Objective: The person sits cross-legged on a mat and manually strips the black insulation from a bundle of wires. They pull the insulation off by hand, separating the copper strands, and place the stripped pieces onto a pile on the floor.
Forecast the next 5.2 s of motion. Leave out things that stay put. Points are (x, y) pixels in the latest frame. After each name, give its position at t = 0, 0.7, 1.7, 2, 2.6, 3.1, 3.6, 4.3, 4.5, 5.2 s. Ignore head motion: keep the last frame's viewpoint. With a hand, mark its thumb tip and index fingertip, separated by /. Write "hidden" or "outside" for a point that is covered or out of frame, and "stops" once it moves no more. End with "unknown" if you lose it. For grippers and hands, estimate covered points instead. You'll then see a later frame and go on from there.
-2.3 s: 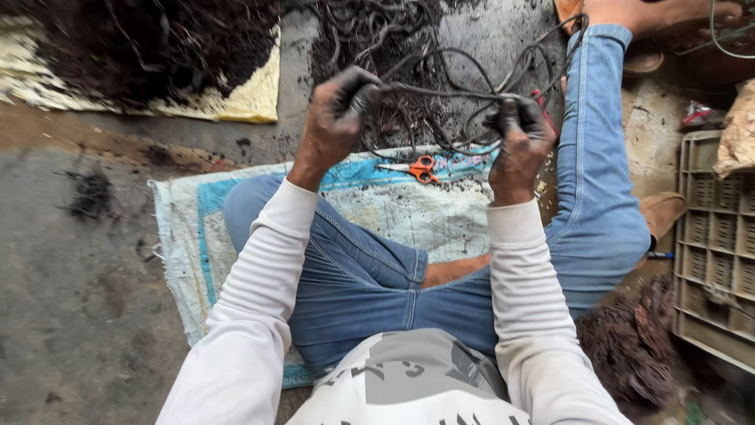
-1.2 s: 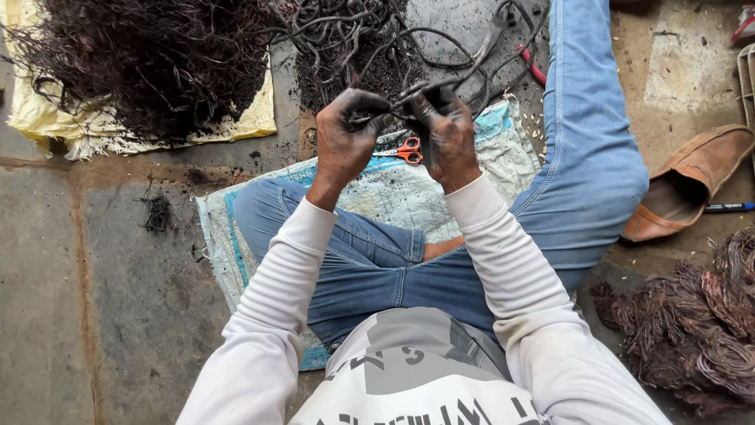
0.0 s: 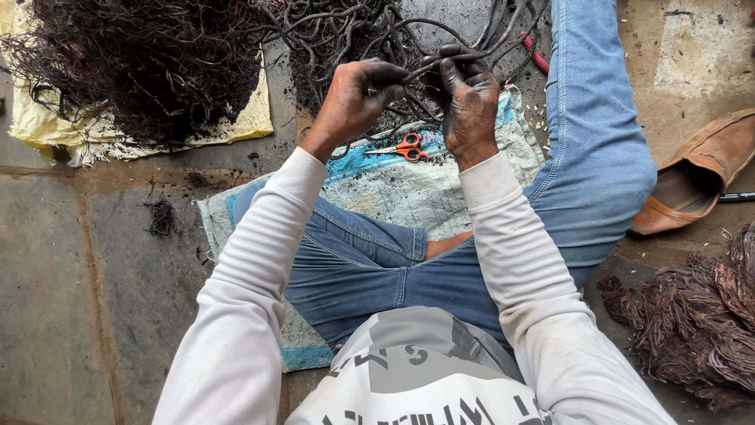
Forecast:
long black insulated cable: (422, 70) (422, 61) (402, 65) (395, 65) (365, 74) (361, 68) (358, 70) (364, 61) (368, 65) (363, 69)
left hand: (401, 90)/(407, 77) (398, 57)/(400, 53) (391, 83)/(396, 76) (388, 92)/(386, 73) (359, 64)/(367, 71) (358, 61)/(361, 63) (362, 63)/(357, 63) (372, 64)/(370, 62) (365, 64)/(364, 58) (363, 72)/(362, 68)
right hand: (448, 62)/(447, 54) (456, 61)/(455, 54) (406, 69)/(409, 72) (395, 75)/(394, 67) (365, 81)/(365, 74) (357, 82)/(358, 71) (350, 82)/(353, 72) (365, 81)/(365, 68) (367, 78)/(367, 68) (365, 77)/(366, 75)

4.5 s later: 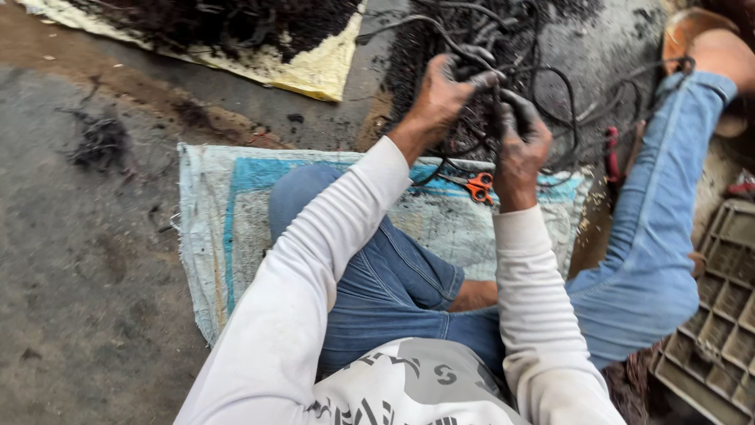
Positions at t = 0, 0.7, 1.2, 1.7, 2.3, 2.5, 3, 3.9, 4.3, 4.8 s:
long black insulated cable: (500, 85) (501, 90) (502, 93) (494, 98) (500, 117) (499, 112) (508, 94) (513, 97) (531, 102) (563, 97)
left hand: (495, 79)/(491, 67) (497, 92)/(494, 84) (493, 91)/(491, 73) (490, 80)/(494, 45) (454, 37)/(458, 32) (465, 48)/(471, 39) (487, 56)/(504, 48) (481, 49)/(480, 50) (437, 31)/(435, 30) (483, 47)/(487, 43)
right hand: (500, 103)/(502, 90) (506, 106)/(502, 100) (508, 108)/(502, 105) (493, 114)/(494, 109) (520, 162)/(518, 160) (513, 163)/(516, 151) (508, 121)/(506, 116) (519, 132)/(519, 125) (571, 136)/(553, 139) (573, 134)/(566, 126)

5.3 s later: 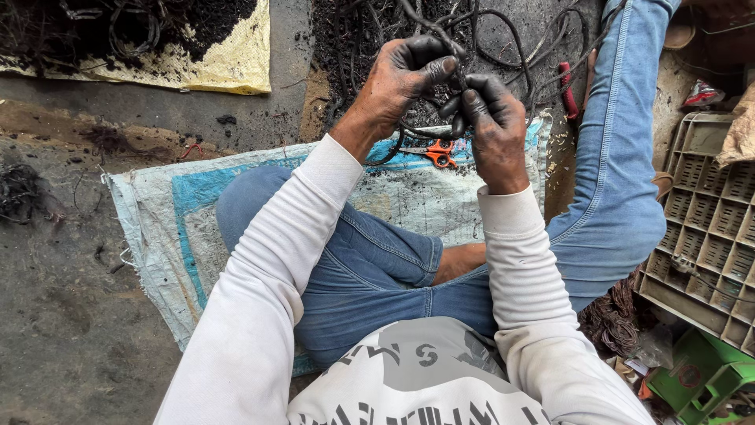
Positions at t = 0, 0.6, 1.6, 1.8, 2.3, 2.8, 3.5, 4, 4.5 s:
long black insulated cable: (460, 71) (457, 74) (458, 81) (456, 81) (457, 83) (454, 80) (456, 83) stops
left hand: (453, 66)/(455, 56) (455, 69)/(452, 56) (456, 84)/(458, 64) (454, 85)/(453, 70) (454, 82)/(449, 62) (447, 76)/(447, 56) (444, 78)/(445, 65) stops
right hand: (469, 90)/(459, 83) (455, 90)/(467, 87) (454, 94)/(462, 85) (450, 96)/(462, 87) (447, 94)/(464, 88) (448, 96)/(459, 86) (463, 90)/(459, 86) (456, 91)/(454, 83) (463, 84)/(459, 86)

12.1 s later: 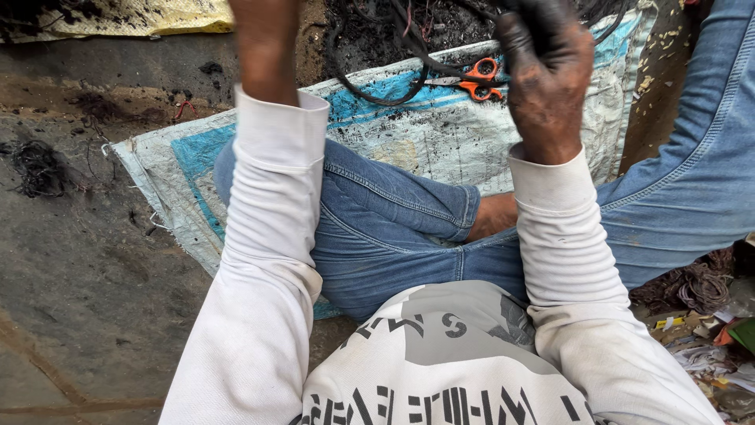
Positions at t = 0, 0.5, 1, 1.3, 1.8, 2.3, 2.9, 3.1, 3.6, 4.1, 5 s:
long black insulated cable: (431, 57) (484, 29) (411, 18) outside outside outside (673, 33) outside hidden outside outside
right hand: (503, 17)/(494, 3) outside (451, 14)/outside outside unknown

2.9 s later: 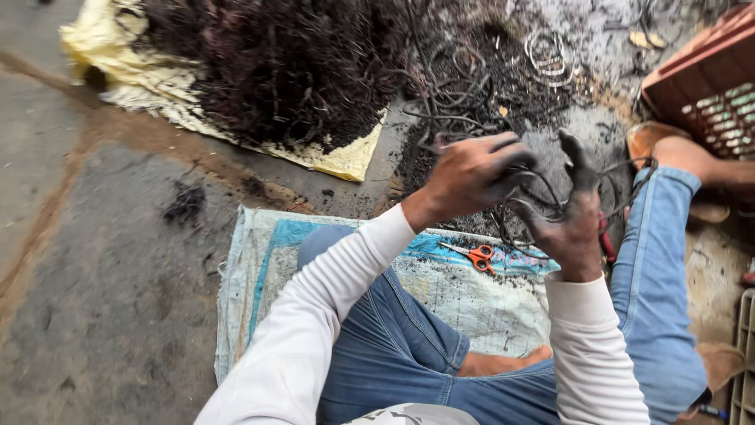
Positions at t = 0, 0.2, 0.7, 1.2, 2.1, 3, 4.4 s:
long black insulated cable: (537, 183) (574, 200) (729, 182) (559, 128) (535, 134) (532, 132) (530, 138)
left hand: (533, 177)/(530, 159) (618, 171)/(633, 149) outside (524, 100)/(527, 92) (503, 97)/(512, 95) (505, 114)/(487, 106) (503, 107)/(507, 105)
right hand: (513, 200)/(571, 139) (542, 175)/(599, 116) outside (602, 135)/(585, 135) (570, 159)/(557, 149) (567, 155)/(554, 145) (559, 160)/(544, 153)

